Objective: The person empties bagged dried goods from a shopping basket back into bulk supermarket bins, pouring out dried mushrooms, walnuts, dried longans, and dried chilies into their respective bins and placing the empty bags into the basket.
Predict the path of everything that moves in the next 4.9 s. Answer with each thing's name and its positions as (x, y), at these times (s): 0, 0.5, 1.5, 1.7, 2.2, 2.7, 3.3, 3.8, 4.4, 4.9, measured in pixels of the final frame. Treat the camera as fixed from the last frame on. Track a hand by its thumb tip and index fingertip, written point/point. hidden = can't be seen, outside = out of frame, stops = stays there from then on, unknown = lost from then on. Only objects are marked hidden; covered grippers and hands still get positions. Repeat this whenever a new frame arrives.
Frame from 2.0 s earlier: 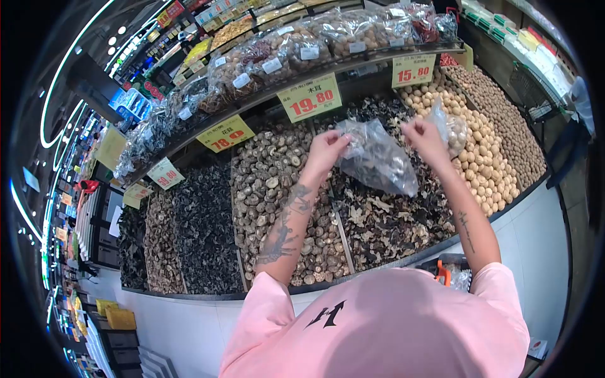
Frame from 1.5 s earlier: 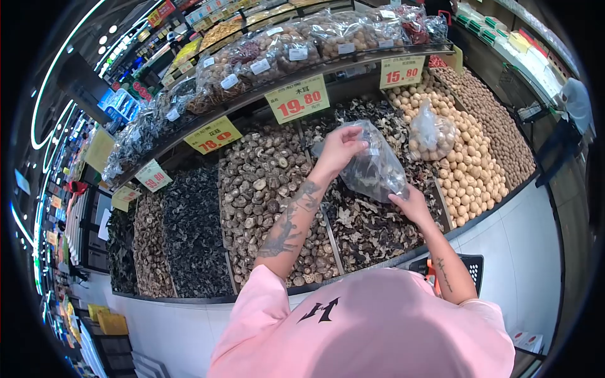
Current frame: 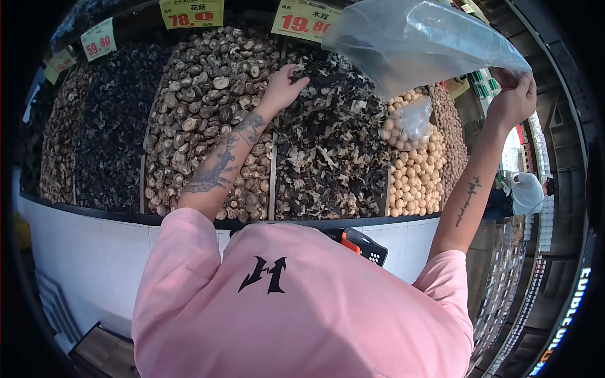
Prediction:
clear plastic bag for dried black mushrooms: (416, 45) (459, 120) (384, 221) (387, 237) (379, 265) (354, 267) (357, 262) (360, 257) stops
clear plastic bag for walnuts: (408, 123) (408, 123) (408, 123) (408, 123) (408, 123) (408, 123) (408, 124) (445, 115) (450, 173) (441, 206)
left hand: (307, 81)/(293, 68) (343, 118)/(343, 92) (367, 220)/(372, 221) (379, 233)/(383, 240) (380, 240)/(387, 232) (376, 249)/(382, 239) (345, 221)/(349, 211) (338, 188)/(341, 179) (421, 160)/(432, 125) (460, 177)/(464, 155)
right hand: (525, 76)/(514, 63) (541, 129)/(538, 115) (387, 237)/(381, 240) (363, 248)/(397, 247) (380, 277)/(388, 271) (349, 280)/(358, 278) (412, 130)/(430, 122) (487, 116)/(481, 117) (533, 170)/(529, 148) (537, 176)/(533, 155)

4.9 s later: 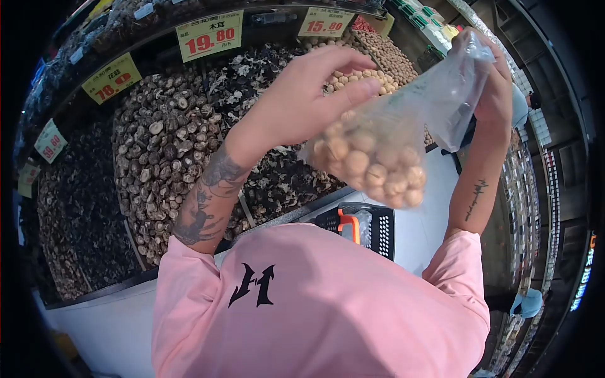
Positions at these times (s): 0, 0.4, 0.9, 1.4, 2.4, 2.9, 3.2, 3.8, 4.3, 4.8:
clear plastic bag for walnuts: (392, 137) (366, 108) (355, 128) (369, 185) (451, 160) (391, 99) (391, 99) (388, 100) (388, 75) (378, 76)
black shopping basket with orange handle: (364, 231) (364, 231) (364, 231) (364, 231) (426, 216) (423, 200) (431, 178) stops
left hand: (369, 92)/(369, 69) (345, 77)/(343, 69) (322, 48)/(326, 57) (418, 177)/(411, 174) (500, 141)/(491, 144) (385, 47)/(375, 38) (385, 116)/(380, 115) (388, 131)/(381, 130) (394, 68)/(373, 61) (381, 107)/(375, 103)
right hand: (476, 48)/(459, 31) (437, 61)/(419, 46) (443, 100)/(424, 87) (417, 160)/(419, 150) (406, 230)/(407, 219) (419, 225)/(420, 214) (433, 165)/(435, 157) (402, 107)/(398, 106) (402, 72)/(395, 71) (395, 90)/(394, 88)

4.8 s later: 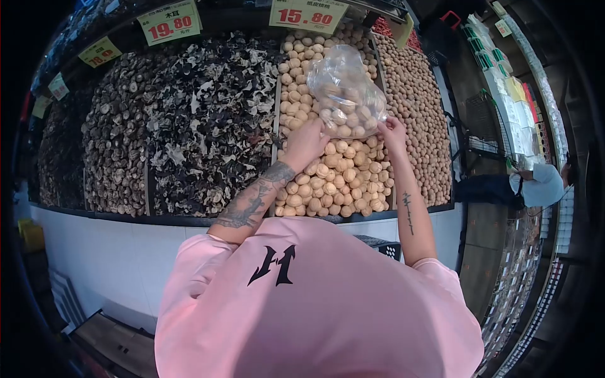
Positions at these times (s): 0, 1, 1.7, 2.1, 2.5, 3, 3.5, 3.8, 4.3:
clear plastic bag for walnuts: (346, 94) (390, 69) (419, 98) (418, 97) (419, 111) (415, 113) (408, 108) (407, 112) (402, 124)
left hand: (328, 139)/(321, 132) (371, 21)/(366, 25) (324, 112)/(319, 95) (309, 88)/(306, 79) (276, 95)/(278, 84) (277, 93)/(277, 85) (301, 90)/(310, 75) (292, 92)/(301, 81) (302, 123)/(300, 105)
right hand: (378, 122)/(380, 118) (472, 49)/(471, 41) (503, 65)/(502, 56) (507, 81)/(506, 71) (504, 97)/(503, 87) (494, 92)/(494, 83) (483, 86)/(482, 77) (483, 90)/(483, 81) (486, 110)/(485, 101)

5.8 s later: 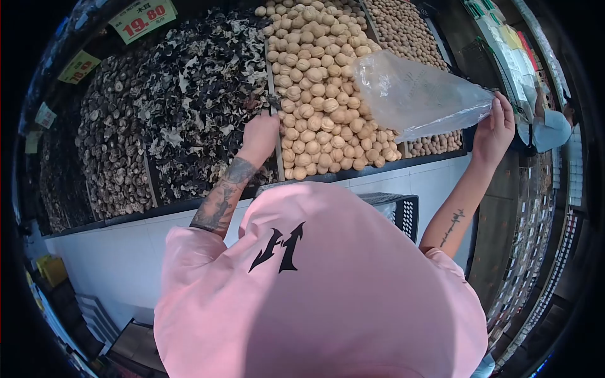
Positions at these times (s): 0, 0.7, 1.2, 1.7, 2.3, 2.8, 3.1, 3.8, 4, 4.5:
clear plastic bag for walnuts: (416, 96) (379, 141) (347, 186) (416, 226) (418, 175) stops
black shopping basket with orange handle: (393, 214) (393, 214) (393, 214) (393, 214) (399, 233) (407, 232) (424, 221) (464, 176) (469, 173) (462, 181)
left hand: (270, 128)/(272, 122) (397, 173)/(411, 164) (410, 217)/(416, 213) (406, 222)/(404, 219) (420, 256)/(420, 252) (464, 198)/(463, 195) (451, 219)/(450, 217) (467, 177)/(467, 174) (464, 179)/(464, 175) (459, 204)/(461, 197)
right hand: (497, 104)/(495, 93) (428, 194)/(427, 183) (394, 225)/(406, 216) (451, 267)/(455, 265) (387, 257)/(387, 255) (404, 238)/(400, 234) (413, 218)/(413, 214) (437, 195)/(436, 187) (443, 200)/(441, 192) (440, 201)/(439, 192)

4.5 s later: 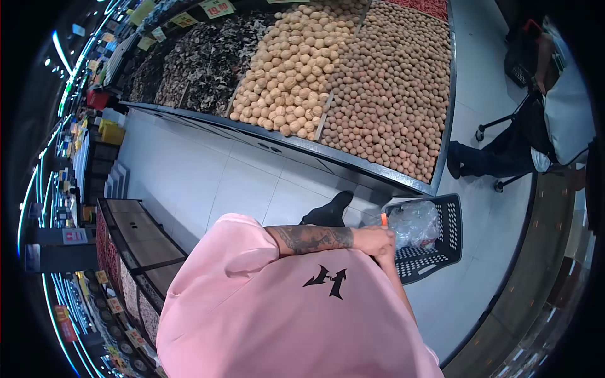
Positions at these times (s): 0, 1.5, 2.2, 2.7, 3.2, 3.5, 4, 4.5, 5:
black shopping basket with orange handle: (421, 236) (387, 235) (404, 238) (418, 242) (402, 245) (386, 244) (346, 254) (372, 261) (430, 261)
left hand: (383, 251)/(394, 245) (277, 209)/(278, 205) (319, 214)/(320, 207) (356, 264)/(360, 252) (327, 259)/(330, 248) (289, 258)/(295, 249) (291, 265)/(302, 253) (322, 284)/(334, 284) (386, 291)/(390, 287)
right hand: (372, 238)/(378, 228) (338, 233)/(346, 225) (357, 244)/(363, 233) (364, 253)/(368, 240) (361, 242)/(365, 232) (340, 243)/(346, 232) (298, 270)/(305, 259) (326, 298)/(331, 295) (391, 301)/(393, 296)

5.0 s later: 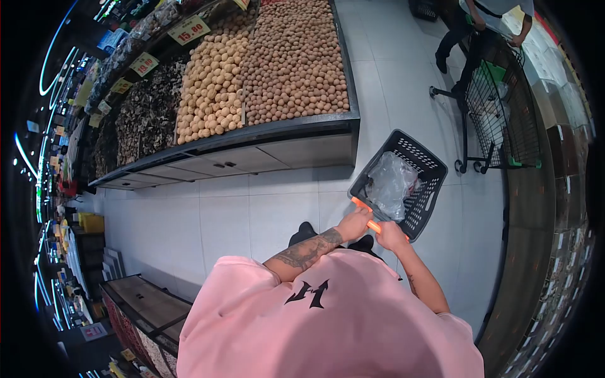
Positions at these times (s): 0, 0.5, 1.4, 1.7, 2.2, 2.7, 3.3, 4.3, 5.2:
clear plastic bag for dried black mushrooms: hidden hidden hidden hidden hidden hidden hidden (366, 23) (365, 59)
clear plastic bag for walnuts: (390, 183) (390, 183) (390, 183) (390, 183) (390, 183) (390, 183) (390, 183) (370, 23) (371, 59)
black shopping basket with orange handle: (400, 185) (395, 118) (377, 50) (383, 40) (374, 26) (366, 14) (371, 8) (371, 35) (371, 35)
left hand: (367, 227)/(369, 222) (409, 173)/(409, 166) (388, 71)/(387, 69) (383, 55)/(383, 55) (368, 35)/(371, 35) (363, 18)/(358, 17) (365, 46)/(361, 56) outside outside
right hand: (378, 235)/(379, 231) (424, 172)/(424, 167) (400, 64)/(400, 62) (406, 52)/(405, 50) (393, 34)/(392, 33) (385, 23)/(385, 23) (379, 11)/(379, 11) (378, 24)/(379, 27) (362, 57)/(363, 62)

